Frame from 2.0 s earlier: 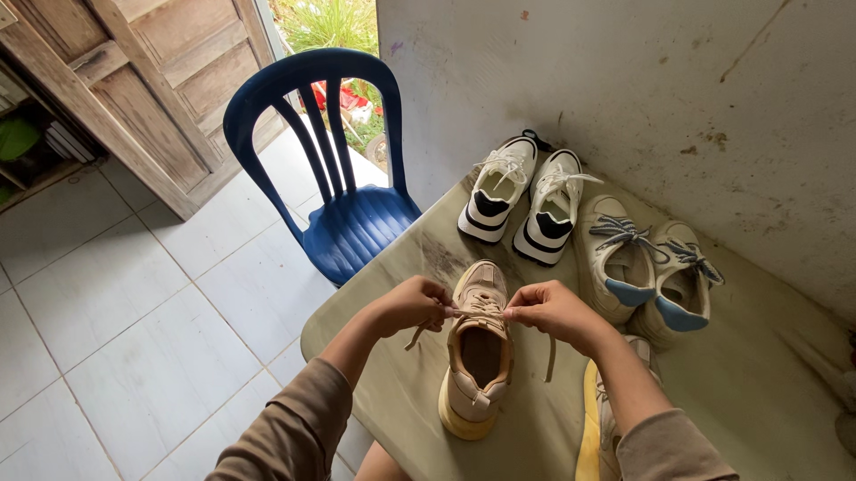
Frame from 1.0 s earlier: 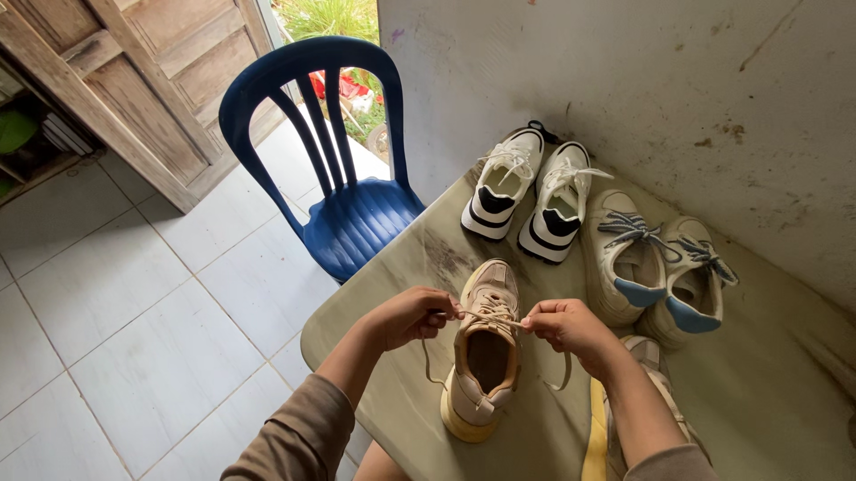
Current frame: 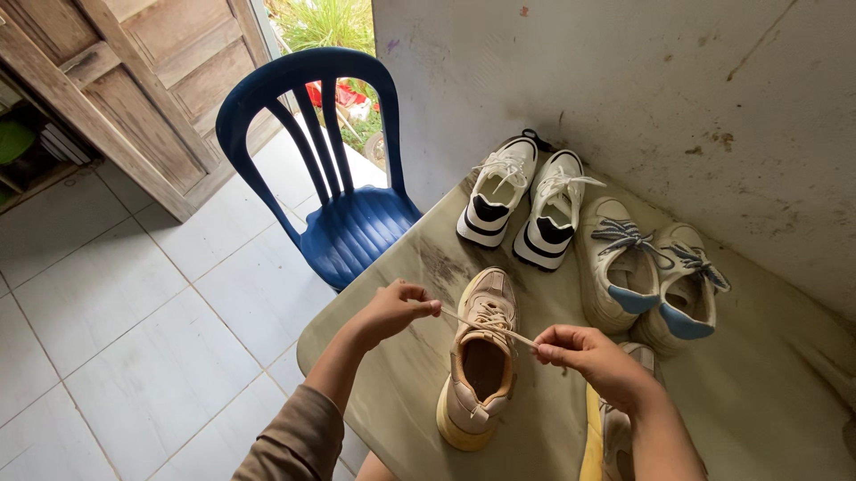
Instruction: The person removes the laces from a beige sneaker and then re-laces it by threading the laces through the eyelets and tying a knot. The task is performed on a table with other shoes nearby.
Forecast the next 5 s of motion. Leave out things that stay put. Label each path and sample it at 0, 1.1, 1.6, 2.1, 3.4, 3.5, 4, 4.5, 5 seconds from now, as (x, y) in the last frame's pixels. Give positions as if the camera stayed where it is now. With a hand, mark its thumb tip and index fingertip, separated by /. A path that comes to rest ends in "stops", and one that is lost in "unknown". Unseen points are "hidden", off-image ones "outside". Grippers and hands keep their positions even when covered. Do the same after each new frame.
beige shoelace: (487, 327) (489, 320) (494, 307) stops
left hand: (438, 305)/(430, 317) (448, 273)/(464, 274) (487, 288)/(497, 271) (485, 294)/(475, 276) (483, 312)/(493, 306) (485, 309)/(492, 305) (485, 302)/(466, 280) stops
right hand: (542, 347)/(538, 354) (549, 309)/(535, 304) (518, 303)/(515, 286) (519, 304)/(512, 295) (511, 295)/(508, 287) (512, 295)/(510, 287) (510, 298)/(506, 291) (511, 298)/(505, 298) (517, 293)/(508, 303)

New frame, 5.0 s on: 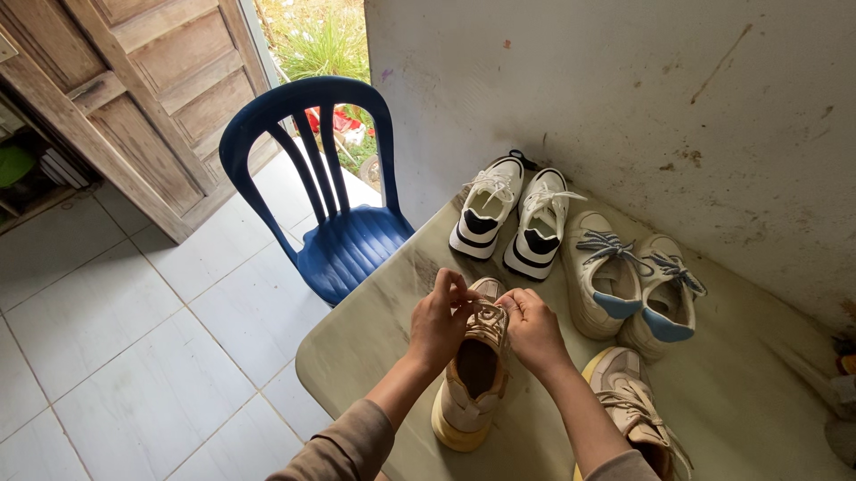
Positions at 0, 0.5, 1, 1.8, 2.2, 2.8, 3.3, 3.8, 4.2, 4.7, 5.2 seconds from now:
left hand: (473, 301)/(458, 287) (472, 303)/(468, 302) (480, 309)/(478, 303) (479, 302)/(477, 301) (479, 301)/(475, 307) (479, 306)/(470, 307) (470, 309)/(469, 302) (471, 310)/(481, 299) (473, 310)/(477, 293) (473, 311)/(472, 309) (469, 314)/(479, 317)
right hand: (507, 297)/(498, 306) (502, 300)/(488, 306) (505, 301)/(492, 303) (501, 297)/(491, 296) (498, 303)/(491, 299) (507, 305)/(500, 305) (512, 314)/(508, 310) (521, 311)/(509, 307) (521, 310)/(508, 306) (513, 307)/(504, 306) (509, 306)/(502, 306)

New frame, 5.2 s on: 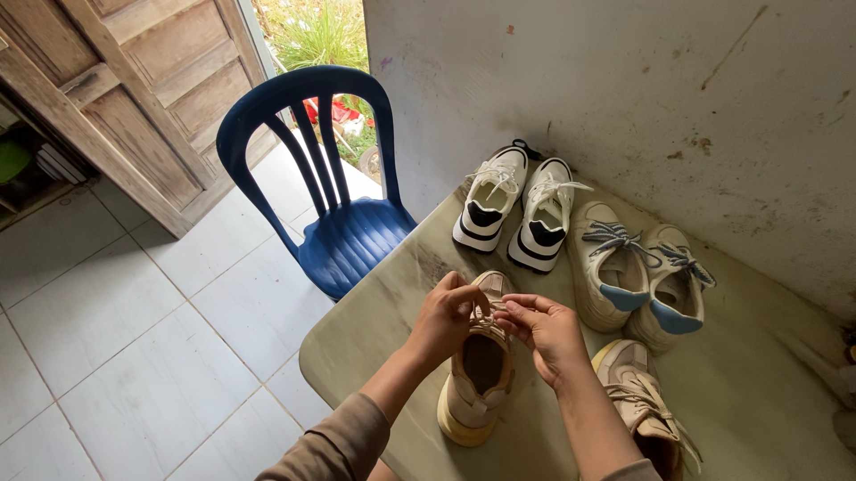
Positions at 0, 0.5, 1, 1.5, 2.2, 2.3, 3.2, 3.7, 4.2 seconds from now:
left hand: (473, 309)/(483, 311) (476, 299)/(483, 298) (483, 285)/(482, 304) (470, 310)/(473, 300) (458, 314)/(462, 313) (456, 315)/(461, 314) (454, 318)/(454, 317) (452, 317)/(450, 319) (450, 319)/(450, 324)
right hand: (513, 301)/(506, 300) (514, 306)/(499, 303) (515, 304)/(505, 300) (520, 317)/(515, 318) (515, 328)/(516, 327) (517, 330)/(517, 330) (529, 340)/(527, 338) (534, 341)/(531, 338) (540, 346)/(534, 344)

